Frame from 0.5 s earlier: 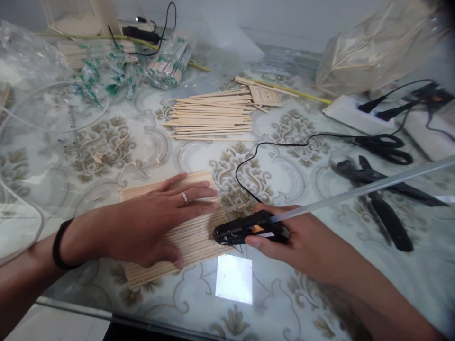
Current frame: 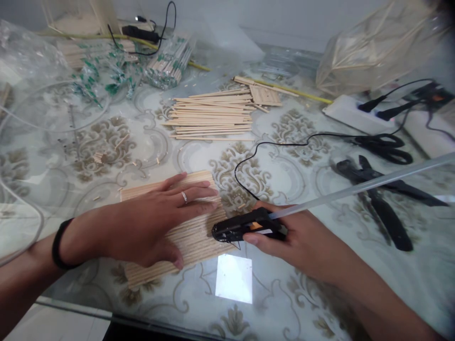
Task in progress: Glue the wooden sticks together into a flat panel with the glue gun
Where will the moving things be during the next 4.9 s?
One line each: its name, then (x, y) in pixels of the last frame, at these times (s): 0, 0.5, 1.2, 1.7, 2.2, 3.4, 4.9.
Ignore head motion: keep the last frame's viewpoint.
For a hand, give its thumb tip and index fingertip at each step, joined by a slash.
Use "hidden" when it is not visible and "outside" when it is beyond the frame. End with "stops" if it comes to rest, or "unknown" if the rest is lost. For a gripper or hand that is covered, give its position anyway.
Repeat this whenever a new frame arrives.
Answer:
black hot glue gun: (251, 225) (254, 226) (251, 225) (254, 225) (255, 226) (266, 204) (263, 213)
flat panel of wooden sticks: (174, 230) (174, 230) (174, 230) (174, 230) (175, 231) (177, 240) (176, 241)
left hand: (188, 264)/(220, 209) (189, 267)/(221, 210) (187, 265)/(224, 210) (187, 265)/(220, 210) (188, 265)/(219, 209) (194, 269)/(217, 212) (193, 270)/(200, 227)
right hand: (241, 232)/(249, 232) (245, 232)/(257, 233) (242, 231)/(254, 233) (244, 231)/(256, 234) (246, 232)/(260, 236) (258, 203)/(263, 207) (254, 216)/(265, 222)

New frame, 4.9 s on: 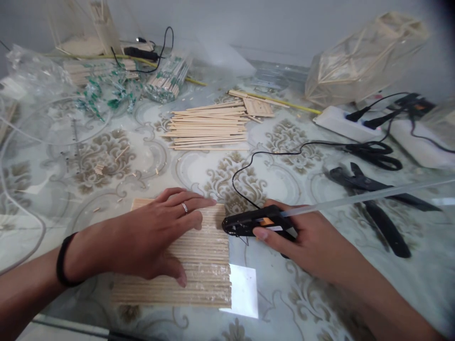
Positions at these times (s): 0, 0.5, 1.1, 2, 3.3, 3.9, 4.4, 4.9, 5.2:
black hot glue gun: (260, 223) (255, 224) (261, 221) (264, 223) (267, 223) (266, 223) (262, 225) (259, 225) (261, 232)
left hand: (192, 282)/(199, 237) (195, 284)/(206, 230) (172, 203)/(184, 199) (183, 203)/(186, 209) (193, 237)/(200, 235) stops
right hand: (251, 225)/(263, 232) (249, 227)/(261, 233) (256, 224)/(265, 230) (256, 223)/(268, 234) (260, 226)/(270, 234) (258, 226)/(267, 234) (256, 228)/(265, 232) (252, 229)/(261, 234) (254, 238)/(238, 226)

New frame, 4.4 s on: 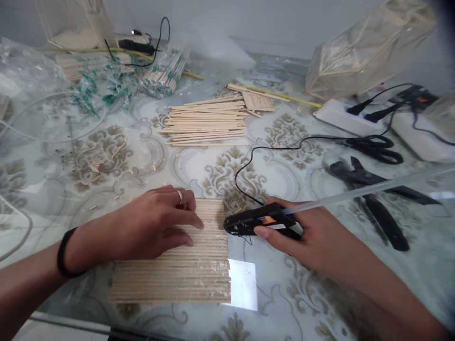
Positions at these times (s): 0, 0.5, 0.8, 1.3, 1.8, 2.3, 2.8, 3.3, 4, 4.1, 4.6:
black hot glue gun: (261, 221) (257, 220) (259, 228) (258, 233) (262, 234) (267, 232) (265, 226) (263, 224) (263, 225) (261, 224) (262, 220)
left hand: (192, 234)/(199, 231) (191, 235)/(199, 232) (192, 235)/(200, 231) (191, 234)/(201, 225) (192, 233)/(202, 224) (191, 233)/(202, 225) (191, 234)/(201, 226) (190, 234)/(201, 225) (191, 234)/(202, 224) (191, 234)/(202, 224) (195, 245)/(205, 219)
right hand: (255, 223)/(264, 228) (251, 225)/(260, 230) (252, 234)/(236, 222) (242, 241)/(236, 227) (246, 238)/(252, 238) (250, 237)/(258, 238) (249, 236)/(261, 235) (247, 232)/(260, 233) (248, 235)/(260, 236) (249, 233)/(257, 232) (247, 228)/(260, 230)

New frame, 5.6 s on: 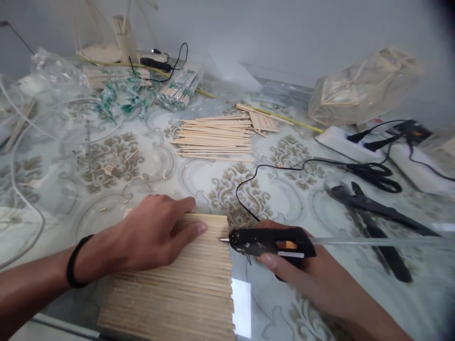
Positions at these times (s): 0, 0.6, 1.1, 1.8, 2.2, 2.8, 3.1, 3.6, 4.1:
black hot glue gun: (273, 242) (274, 255) (274, 256) (275, 258) (275, 257) (275, 259) (275, 258) (273, 257) (265, 248)
flat panel of wooden sticks: (171, 272) (168, 273) (167, 273) (167, 272) (167, 271) (168, 271) (169, 269) (168, 268) (167, 263)
left hand: (203, 225)/(180, 231) (202, 225)/(175, 232) (203, 224)/(175, 231) (201, 222)/(173, 230) (201, 221)/(172, 229) (200, 222)/(172, 230) (201, 220)/(172, 226) (200, 217)/(171, 224) (200, 217)/(170, 224)
right hand: (256, 248)/(251, 237) (251, 259)/(249, 250) (250, 261)/(253, 257) (250, 265)/(262, 274) (251, 264)/(260, 269) (253, 266)/(260, 272) (252, 265)/(262, 273) (251, 265)/(261, 272) (248, 255)/(245, 252)

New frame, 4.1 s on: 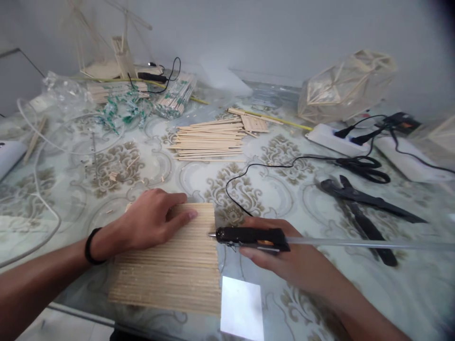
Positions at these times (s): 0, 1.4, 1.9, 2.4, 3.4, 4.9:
black hot glue gun: (254, 238) (252, 241) (254, 244) (258, 247) (253, 246) (262, 241)
right hand: (239, 244)/(237, 243) (235, 250)/(236, 245) (236, 250)/(240, 252) (239, 255)/(249, 262) (237, 248)/(248, 261) (242, 248)/(241, 234)

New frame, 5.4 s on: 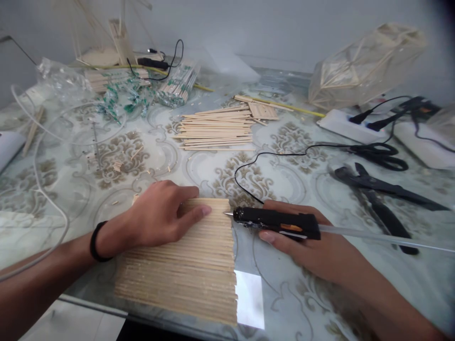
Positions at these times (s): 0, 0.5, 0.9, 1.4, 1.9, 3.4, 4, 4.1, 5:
black hot glue gun: (278, 223) (276, 230) (275, 235) (277, 240) hidden hidden (275, 232) (276, 235) (282, 240)
flat panel of wooden sticks: (178, 255) (178, 249) (178, 245) (178, 244) (178, 242) (179, 245) (178, 247) (178, 248) (180, 251)
right hand: (260, 232)/(258, 212) (254, 237)/(254, 240) (257, 241)/(263, 249) (258, 246)/(277, 256) unknown

